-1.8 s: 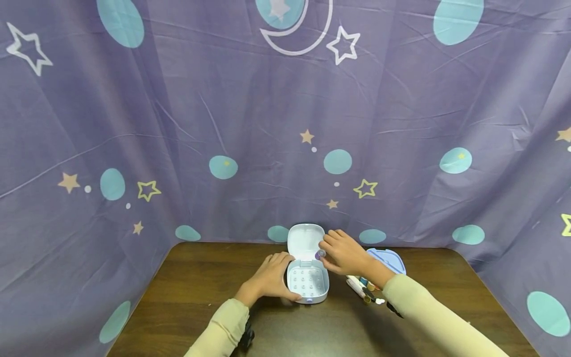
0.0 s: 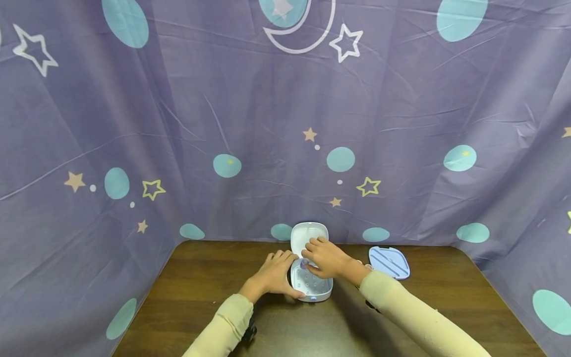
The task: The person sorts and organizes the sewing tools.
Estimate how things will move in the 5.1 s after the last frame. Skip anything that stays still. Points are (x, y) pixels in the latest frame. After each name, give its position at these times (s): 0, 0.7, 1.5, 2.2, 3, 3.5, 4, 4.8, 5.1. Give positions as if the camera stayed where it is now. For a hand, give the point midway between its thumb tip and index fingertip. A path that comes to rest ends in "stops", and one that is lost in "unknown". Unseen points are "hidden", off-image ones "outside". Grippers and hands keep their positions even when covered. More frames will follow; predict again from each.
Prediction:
purple thread spool: (304, 265) (302, 271) (300, 274) stops
right hand: (299, 263) (294, 270) (293, 273) (293, 274) (293, 274) (293, 273) (304, 261) (346, 253) (359, 256)

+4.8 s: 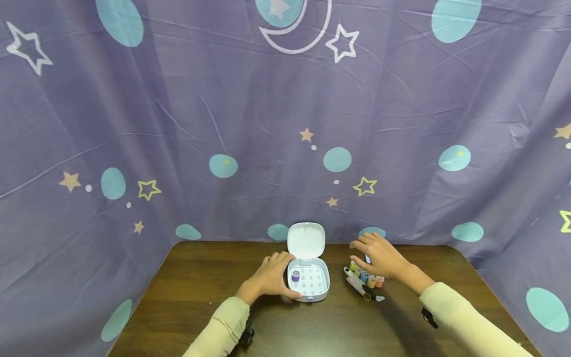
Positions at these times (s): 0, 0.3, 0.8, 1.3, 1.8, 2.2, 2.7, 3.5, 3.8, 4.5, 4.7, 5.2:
right hand: (343, 253) (355, 256) (368, 266) (372, 274) (374, 277) stops

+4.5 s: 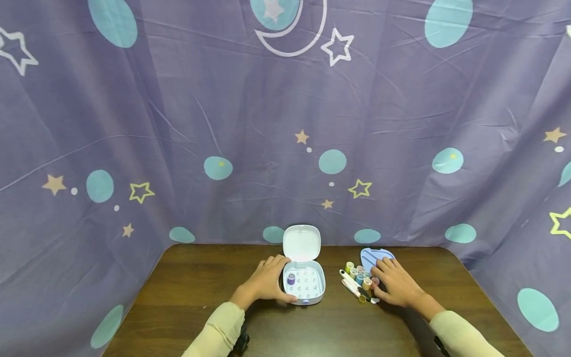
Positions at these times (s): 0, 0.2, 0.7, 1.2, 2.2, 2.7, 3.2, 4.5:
pink thread spool: (375, 284) (375, 284) (375, 284) (378, 281) (341, 260) (318, 260) (306, 265) (299, 273)
right hand: (368, 281) (369, 282) (370, 282) (372, 280) (337, 258) (313, 259) (301, 264) (293, 269)

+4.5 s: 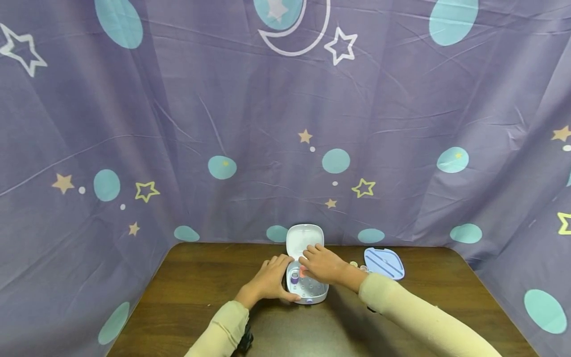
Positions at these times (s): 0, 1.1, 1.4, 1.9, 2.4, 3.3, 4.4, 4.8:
right hand: (297, 268) (297, 270) (296, 272) (294, 272) (294, 273) (295, 275) (336, 249) (360, 261)

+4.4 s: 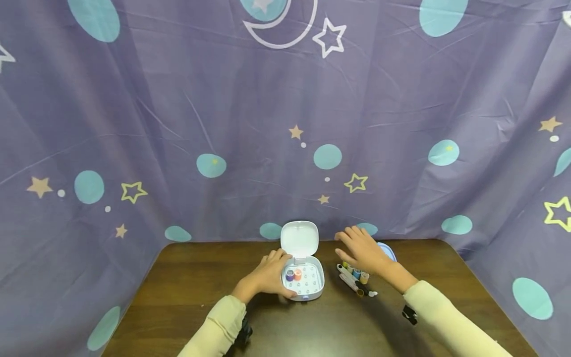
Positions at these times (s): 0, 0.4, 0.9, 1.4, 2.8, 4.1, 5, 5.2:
orange thread spool: (364, 279) (364, 279) (364, 279) (364, 277) (365, 277) (348, 268) (314, 263) (311, 263)
right hand: (329, 246) (353, 256) (360, 272) (359, 276) (361, 277) (342, 268) (309, 260) (306, 261)

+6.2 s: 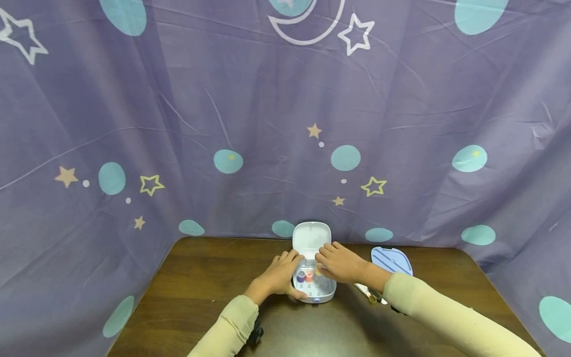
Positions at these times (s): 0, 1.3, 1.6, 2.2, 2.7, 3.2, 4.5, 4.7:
right hand: (314, 265) (310, 270) (310, 271) (310, 271) (309, 273) (309, 276) (357, 250) (368, 257)

